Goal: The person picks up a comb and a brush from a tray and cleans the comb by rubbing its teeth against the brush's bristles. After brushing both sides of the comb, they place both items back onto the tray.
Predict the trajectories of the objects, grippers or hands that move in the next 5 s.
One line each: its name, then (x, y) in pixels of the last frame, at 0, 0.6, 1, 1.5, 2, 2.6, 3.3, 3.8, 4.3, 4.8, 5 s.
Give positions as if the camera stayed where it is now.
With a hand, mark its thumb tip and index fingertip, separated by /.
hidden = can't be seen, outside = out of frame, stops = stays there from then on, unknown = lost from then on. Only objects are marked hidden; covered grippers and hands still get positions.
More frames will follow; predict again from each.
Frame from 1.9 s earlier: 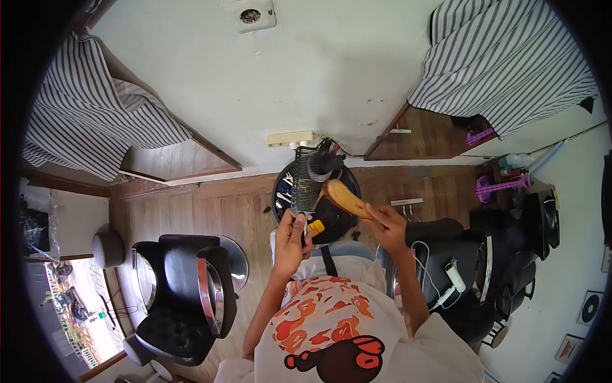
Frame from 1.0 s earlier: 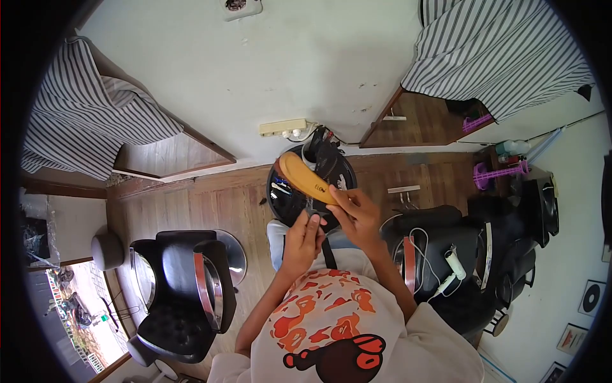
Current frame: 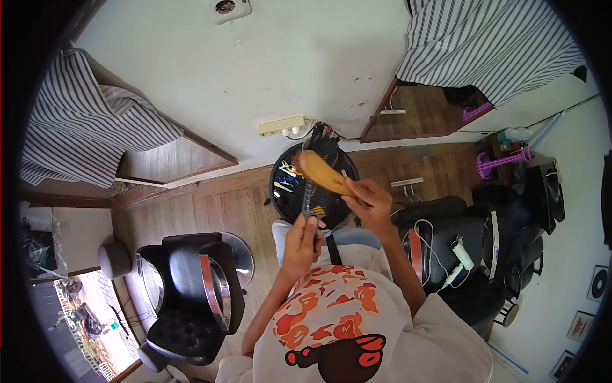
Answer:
wooden bristle brush: (326, 175) (318, 174) (351, 170) (352, 166) (325, 179) (321, 177) (333, 145) (317, 161) (314, 184) (319, 188) (335, 155)
black wide-tooth comb with handle: (310, 191) (317, 198) (304, 184) (300, 183) (302, 193) (306, 187) (309, 180) (302, 185) (291, 194) (294, 158) (314, 169)
left hand: (309, 216)/(319, 224) (311, 220)/(320, 228) (302, 218)/(313, 225) (296, 218)/(308, 224) (297, 215)/(309, 222) unknown
right hand: (347, 198)/(348, 180) (344, 197)/(346, 178) (362, 195)/(365, 176) (361, 194)/(365, 175) (346, 216)/(344, 192) (343, 209)/(343, 186) (346, 186)/(346, 164) (337, 196)/(334, 173) (341, 204)/(335, 183) (349, 204)/(345, 183) (350, 189)/(349, 167)

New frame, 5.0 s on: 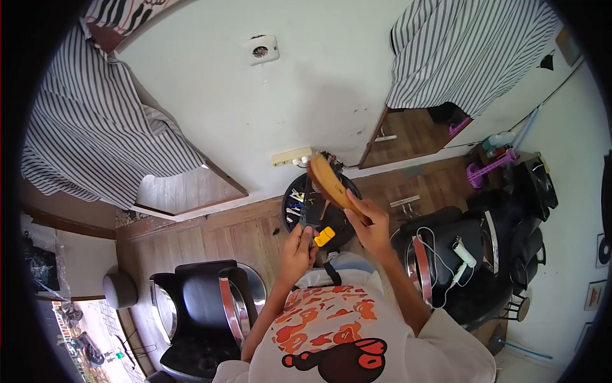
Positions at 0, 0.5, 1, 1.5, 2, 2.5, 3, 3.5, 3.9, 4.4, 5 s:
wooden bristle brush: (331, 186) (324, 214) (335, 235) (332, 230) (331, 228) (334, 225) (332, 220) (334, 217) (339, 215) (333, 219) (353, 220)
black wide-tooth comb with handle: (312, 201) (308, 220) (307, 207) (308, 198) (313, 203) (320, 228) (319, 232) (322, 234) (324, 234) (316, 232) (310, 219)
left hand: (307, 228)/(314, 234) (308, 236)/(316, 242) (311, 235)/(320, 241) (311, 231)/(320, 237) (308, 236)/(317, 243) (311, 243)/(320, 250) (312, 248)/(322, 255) (314, 250)/(324, 258) (317, 253)/(326, 260) (314, 253)/(323, 261) (310, 251)/(319, 258)
right hand: (347, 217)/(345, 196) (346, 239)/(343, 221) (357, 251)/(352, 234) (355, 244)/(352, 226) (357, 248)/(354, 229) (357, 247)/(355, 228) (358, 242)/(356, 224) (358, 241)/(357, 221) (362, 240)/(361, 221) (361, 242)/(359, 222) (366, 244)/(367, 225)

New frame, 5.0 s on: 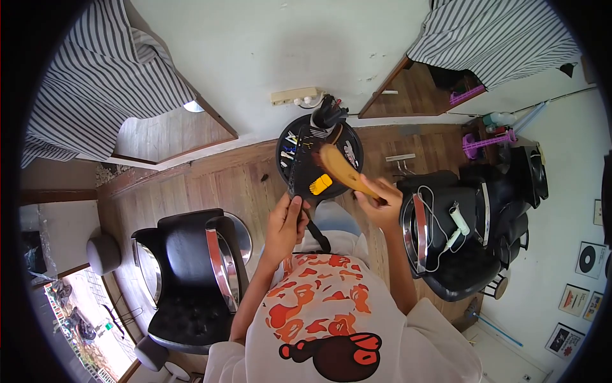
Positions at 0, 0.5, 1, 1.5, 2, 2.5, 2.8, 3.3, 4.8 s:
wooden bristle brush: (344, 170) (346, 172) (347, 172) (350, 172) (352, 167) (349, 170) (335, 171) (322, 182) (299, 183)
black wide-tooth comb with handle: (300, 166) (290, 164) (291, 162) (300, 170) (306, 169) (302, 172) (297, 176) (298, 187) (300, 197)
left hand: (299, 200)/(308, 207) (287, 199)/(297, 207) (289, 197)/(299, 206) (295, 202)/(304, 211) (297, 204)/(306, 214) (293, 203)/(302, 212) stops
right hand: (356, 196)/(358, 176) (356, 197)/(359, 177) (356, 199)/(359, 180) (358, 198)/(361, 178) (359, 193)/(363, 173) (357, 195)/(360, 177) (350, 198)/(352, 179) (342, 207)/(342, 188) (323, 207)/(322, 186)

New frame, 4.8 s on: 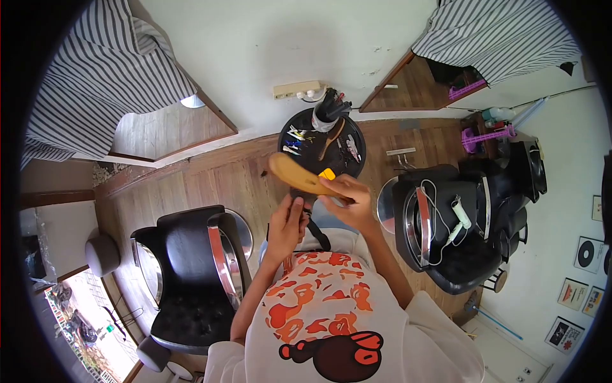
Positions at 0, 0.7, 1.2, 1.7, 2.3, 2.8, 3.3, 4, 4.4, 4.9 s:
wooden bristle brush: (301, 177) (333, 146) (335, 146) (337, 147) (314, 170) (321, 149) (321, 158) (326, 168) (320, 167) (324, 186)
black wide-tooth comb with handle: (302, 191) (304, 172) (302, 174) (299, 176) (297, 178) (306, 166) (291, 160) (284, 153) (297, 179) (302, 172)
right hand: (326, 200)/(325, 180) (342, 178)/(347, 159) (350, 181)/(350, 160) (350, 183)/(352, 160) (346, 191)/(343, 171) (351, 174)/(353, 152) (340, 192)/(339, 170) (347, 201)/(349, 179) (345, 195)/(342, 177) (353, 204)/(347, 183)

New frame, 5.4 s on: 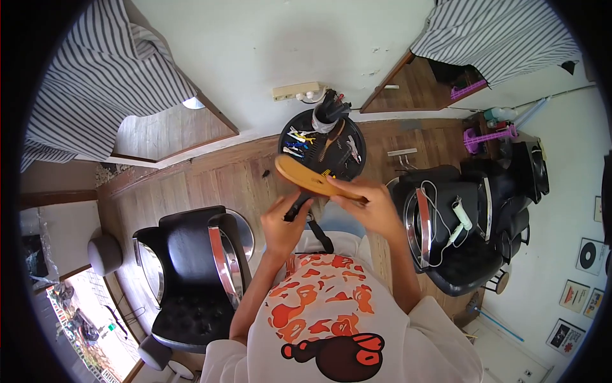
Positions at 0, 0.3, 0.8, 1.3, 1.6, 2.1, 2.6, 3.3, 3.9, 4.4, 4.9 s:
wooden bristle brush: (310, 179) (321, 178) (329, 154) (341, 151) (346, 174) (330, 270) (345, 302) (357, 302) (361, 302) (361, 299) (350, 248)
black fishbone styling comb: hidden hidden hidden hidden hidden hidden hidden (297, 205) (285, 204) (290, 205) (280, 204)
left hand: (305, 205)/(301, 190) (305, 202)/(300, 187) (309, 206)/(303, 192) (301, 208)/(295, 194) (297, 220)/(294, 209) (282, 172)/(283, 161) (299, 147)/(304, 137) (299, 225)/(289, 219) (296, 228)/(282, 227) (297, 223)/(285, 228) (291, 211)/(292, 211)
right hand: (339, 202)/(333, 178) (348, 201)/(343, 177) (350, 191)/(347, 167) (352, 186)/(355, 163) (357, 202)/(355, 194) (338, 289)/(336, 283) (354, 321)/(352, 314) (369, 322)/(366, 315) (372, 320)/(370, 314) (371, 317)/(369, 312) (361, 260)/(358, 255)

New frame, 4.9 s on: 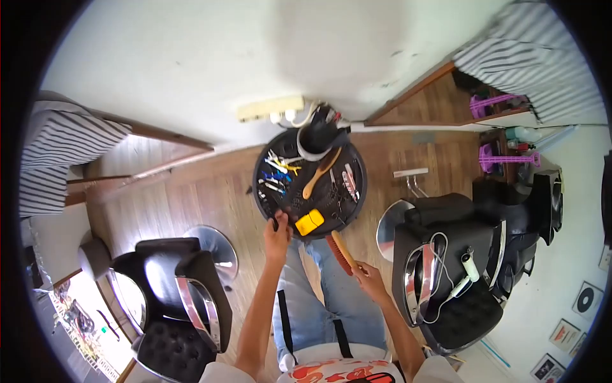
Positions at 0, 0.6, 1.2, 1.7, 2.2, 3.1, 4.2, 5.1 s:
wooden bristle brush: (342, 253) (318, 162) (319, 199) (325, 196) (319, 175) (323, 170) (313, 199) (325, 137)
black fishbone styling comb: (271, 204) (282, 167) (245, 156) (253, 149) (252, 146) (245, 145) (228, 139) (244, 148)
black double-sided comb: hidden (295, 182) (283, 163) (294, 163) (292, 162) (286, 158) (269, 146) (290, 168)
left hand: (282, 213)/(283, 213) (291, 187)/(290, 185) (278, 171)/(279, 168) (286, 170)/(288, 168) (287, 167)/(289, 165) (279, 166)/(281, 166) (264, 155)/(267, 156) (278, 171)/(279, 170)
right hand: (353, 267)/(351, 261) (331, 194)/(334, 173) (348, 215)/(343, 196) (350, 218)/(346, 199) (344, 205)/(343, 184) (344, 205)/(342, 179) (344, 221)/(333, 196) (342, 181)/(343, 154)

